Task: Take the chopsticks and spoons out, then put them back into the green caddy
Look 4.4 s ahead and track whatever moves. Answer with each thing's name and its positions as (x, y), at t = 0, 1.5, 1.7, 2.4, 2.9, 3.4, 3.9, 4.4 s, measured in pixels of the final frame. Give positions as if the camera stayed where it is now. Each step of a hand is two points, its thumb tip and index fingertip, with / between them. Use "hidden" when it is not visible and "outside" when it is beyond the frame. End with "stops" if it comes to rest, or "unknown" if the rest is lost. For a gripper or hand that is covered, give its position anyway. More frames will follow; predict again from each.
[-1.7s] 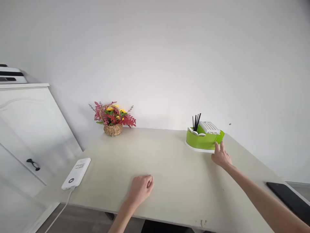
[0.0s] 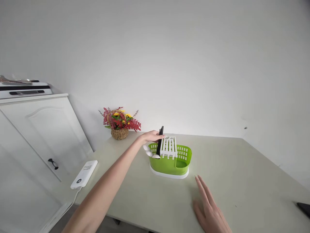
bunch of black chopsticks: (159, 142) (114, 171) stops
bunch of white spoons: (151, 153) (151, 153) (151, 153) (151, 154) (156, 156) (157, 156) (154, 152) (143, 135)
left hand: (167, 136)/(162, 137) (132, 157)/(127, 156) unknown
right hand: (196, 200)/(196, 178) (194, 200)/(189, 188) stops

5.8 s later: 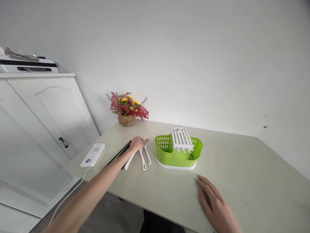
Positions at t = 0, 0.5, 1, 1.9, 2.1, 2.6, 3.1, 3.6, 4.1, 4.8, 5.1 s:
green utensil caddy: (178, 152) (178, 152) (178, 152) (178, 152) (178, 152) (163, 134) (147, 128) (143, 129) stops
left hand: (149, 140)/(144, 146) (149, 141)/(144, 146) (148, 141)/(144, 145) (185, 131)/(182, 126) (206, 163)/(200, 143) (163, 129)/(166, 121) (146, 123)/(148, 116) (155, 135)/(156, 130) (173, 193)/(166, 206) (157, 169)/(153, 181) (152, 164)/(149, 175)

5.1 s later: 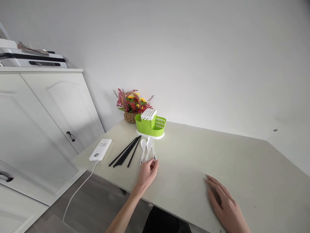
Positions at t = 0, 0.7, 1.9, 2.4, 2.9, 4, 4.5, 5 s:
left hand: (160, 160)/(156, 171) (158, 163)/(160, 163) (157, 164)/(158, 159) (160, 165)/(158, 155) (157, 171)/(157, 160) (130, 159)/(122, 152) (126, 157)/(123, 153) (128, 156)/(126, 151)

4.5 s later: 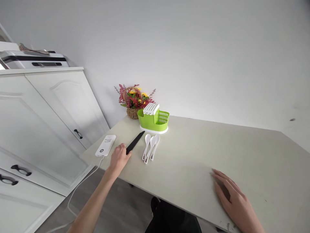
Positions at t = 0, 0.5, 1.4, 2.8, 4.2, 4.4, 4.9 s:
bunch of black chopsticks: (133, 144) (134, 143) (130, 140) (194, 152) (186, 164) stops
left hand: (129, 151)/(127, 148) (131, 150)/(130, 146) (134, 141)/(134, 147) unknown
right hand: (217, 186)/(212, 175) (217, 186)/(212, 175) (217, 186)/(212, 175) (181, 139)/(188, 154) (191, 152)/(191, 148) (199, 159)/(197, 156) (201, 164)/(199, 162)

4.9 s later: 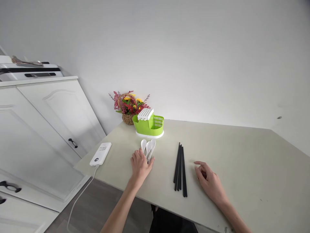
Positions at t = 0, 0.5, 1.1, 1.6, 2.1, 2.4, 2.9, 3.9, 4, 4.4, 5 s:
green utensil caddy: (148, 125) (148, 125) (148, 125) (148, 125) (148, 125) (148, 125) (151, 125) (191, 130) stops
bunch of white spoons: (147, 151) (147, 151) (168, 150) (203, 166) (210, 162) (208, 172) (204, 171) (206, 172) (205, 172) (204, 173) (205, 176)
left hand: (151, 157)/(142, 150) (145, 156)/(145, 153) (167, 158)/(168, 152) (204, 174)/(206, 162) unknown
right hand: (196, 168)/(194, 166) (196, 168)/(194, 167) (196, 166)/(194, 164) (207, 153)/(203, 148) (205, 154)/(204, 149) (204, 154)/(202, 150) (201, 155)/(198, 150) (202, 157)/(197, 151) (202, 156)/(197, 151) (201, 157)/(199, 151) (207, 155)/(206, 151)

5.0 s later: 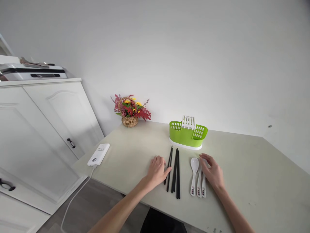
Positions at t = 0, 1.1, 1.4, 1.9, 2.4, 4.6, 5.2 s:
pair of black chopsticks: (169, 168) (162, 152) (162, 156) (168, 139) (179, 120) hidden (176, 127)
left hand: (170, 167)/(165, 166) (164, 159)/(166, 160) (163, 166)/(165, 166) (163, 168)/(163, 170) (161, 166)/(162, 169) (161, 163)/(161, 168) (161, 163)/(161, 168)
right hand: (201, 159)/(201, 156) (159, 140)/(163, 145) (158, 146)/(165, 153) (175, 118)/(177, 125) (181, 105)/(182, 111) unknown

